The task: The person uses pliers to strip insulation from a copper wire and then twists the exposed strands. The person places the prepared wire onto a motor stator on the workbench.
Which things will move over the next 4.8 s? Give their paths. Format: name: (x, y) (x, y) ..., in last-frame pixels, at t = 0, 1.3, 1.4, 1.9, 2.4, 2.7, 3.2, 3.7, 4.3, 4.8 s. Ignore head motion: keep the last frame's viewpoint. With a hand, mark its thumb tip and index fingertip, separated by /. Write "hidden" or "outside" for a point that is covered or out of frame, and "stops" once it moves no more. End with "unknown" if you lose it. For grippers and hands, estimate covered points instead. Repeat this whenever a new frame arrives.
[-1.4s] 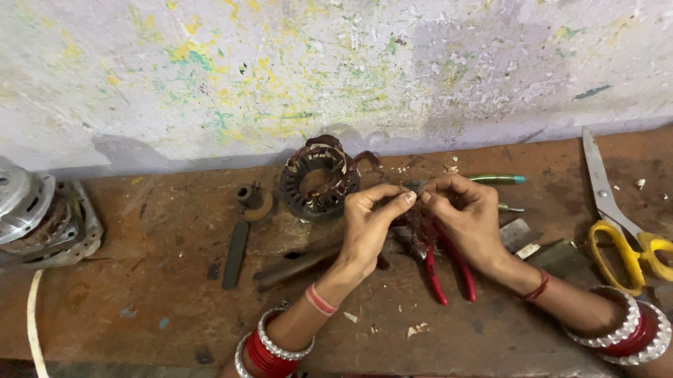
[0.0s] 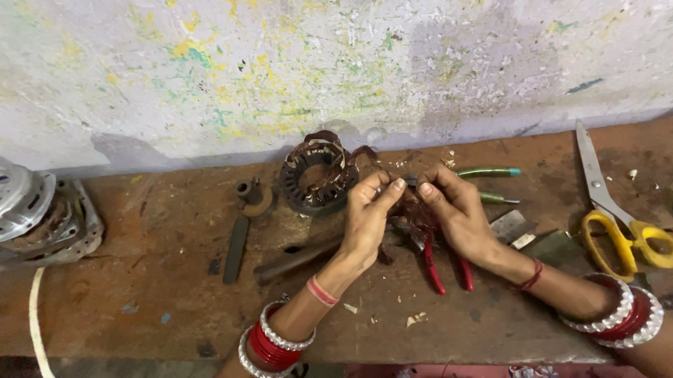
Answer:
right hand: (422, 187)/(421, 192) (417, 194)/(416, 189) (416, 194)/(419, 192) (416, 193)/(418, 192) (425, 186)/(422, 186) (428, 184)/(419, 171) (395, 224)/(409, 186) (406, 211)/(424, 206) (413, 206)/(406, 213) (401, 220)/(419, 197)

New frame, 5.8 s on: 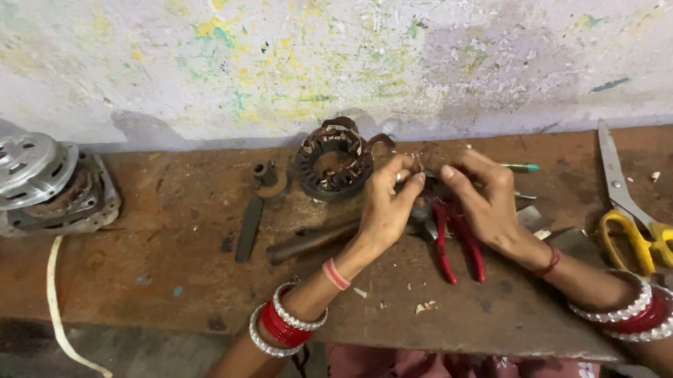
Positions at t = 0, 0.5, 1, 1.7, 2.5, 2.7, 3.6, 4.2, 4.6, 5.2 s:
right hand: (449, 171)/(450, 174) (435, 183)/(432, 181) (442, 173)/(444, 152) (441, 174)/(442, 151) (448, 171)/(450, 151) (448, 175)/(450, 158) (446, 179)/(450, 167) (442, 174)/(446, 171) stops

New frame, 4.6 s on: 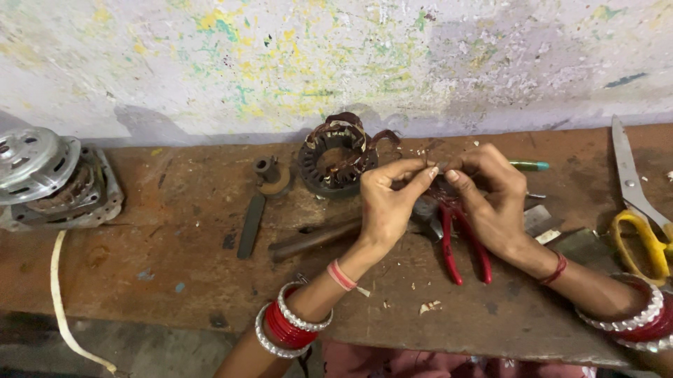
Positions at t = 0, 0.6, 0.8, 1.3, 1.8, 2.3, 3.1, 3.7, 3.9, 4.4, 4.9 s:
right hand: (449, 172)/(452, 167) (453, 170)/(450, 164) (469, 160)/(460, 151) (450, 171)/(449, 170) (450, 172)/(447, 170) (441, 181)/(446, 180) (460, 171)/(452, 148) (453, 174)/(454, 154) (450, 170)/(455, 165) (455, 175)/(454, 150) (457, 168)/(449, 146)

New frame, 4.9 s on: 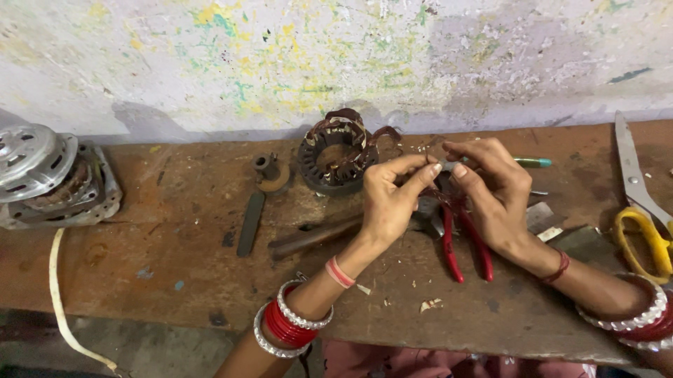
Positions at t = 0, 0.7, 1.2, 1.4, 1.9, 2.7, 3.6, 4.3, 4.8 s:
left hand: (434, 170)/(436, 164) (437, 172)/(439, 162) (436, 168)/(437, 161) (434, 169)/(435, 162) (430, 167)/(431, 160) (434, 174)/(439, 165) (437, 184)/(438, 176) (442, 184)/(443, 177) (438, 181)/(438, 172)
right hand: (458, 165)/(450, 143) (461, 163)/(460, 148) (448, 172)/(448, 158) (451, 164)/(454, 159) (463, 181)/(457, 179) (461, 164)/(455, 149) (459, 160)/(452, 162) (473, 156)/(459, 145) (471, 163)/(453, 150)

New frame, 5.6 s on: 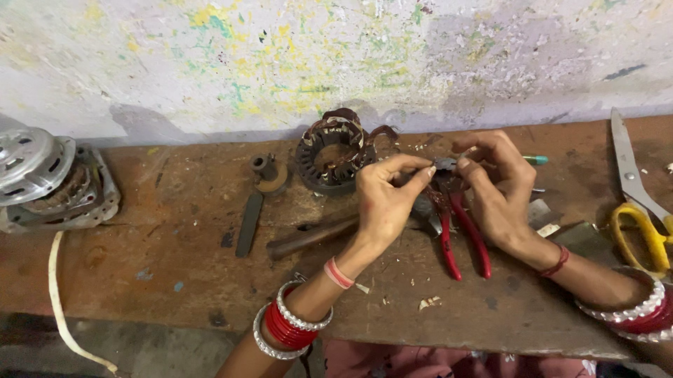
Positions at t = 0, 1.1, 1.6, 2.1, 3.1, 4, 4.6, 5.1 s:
thin copper wire bundle: (441, 183) (443, 184) (445, 184) (445, 184) (434, 185) (435, 188) (428, 185) (423, 182)
right hand: (465, 159)/(458, 144) (468, 164)/(450, 141) (470, 163)/(452, 151) (470, 161)/(452, 154) (452, 172)/(451, 171) (438, 177)/(434, 146) (432, 186)/(429, 156) (420, 199)/(425, 164)

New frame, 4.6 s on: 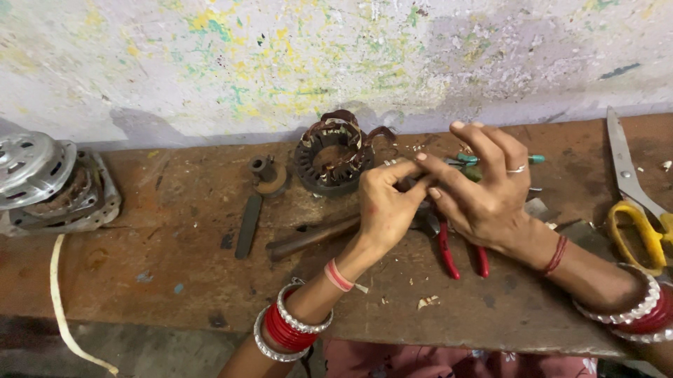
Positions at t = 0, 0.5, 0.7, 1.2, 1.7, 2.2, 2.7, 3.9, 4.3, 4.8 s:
thin copper wire bundle: (426, 185) (421, 182) (423, 181) (432, 181) (430, 182) (435, 179) (439, 179) (430, 174) (431, 175) (436, 180)
left hand: (431, 176)/(432, 160) (426, 175)/(429, 167) (423, 169)/(428, 157) (425, 169)/(430, 159) (424, 161)/(428, 161) (424, 165)/(427, 160) (433, 172)/(433, 162) (427, 170)/(421, 164) (429, 173)/(421, 170) (433, 177)/(428, 172)
right hand: (429, 186)/(427, 156) (418, 199)/(422, 165) (423, 201)/(432, 173) (442, 173)/(447, 160) (440, 176)/(446, 163) (452, 170)/(454, 143) (450, 164)/(456, 155) (440, 171)/(432, 165) (440, 174)/(434, 166) (448, 173)/(441, 171)

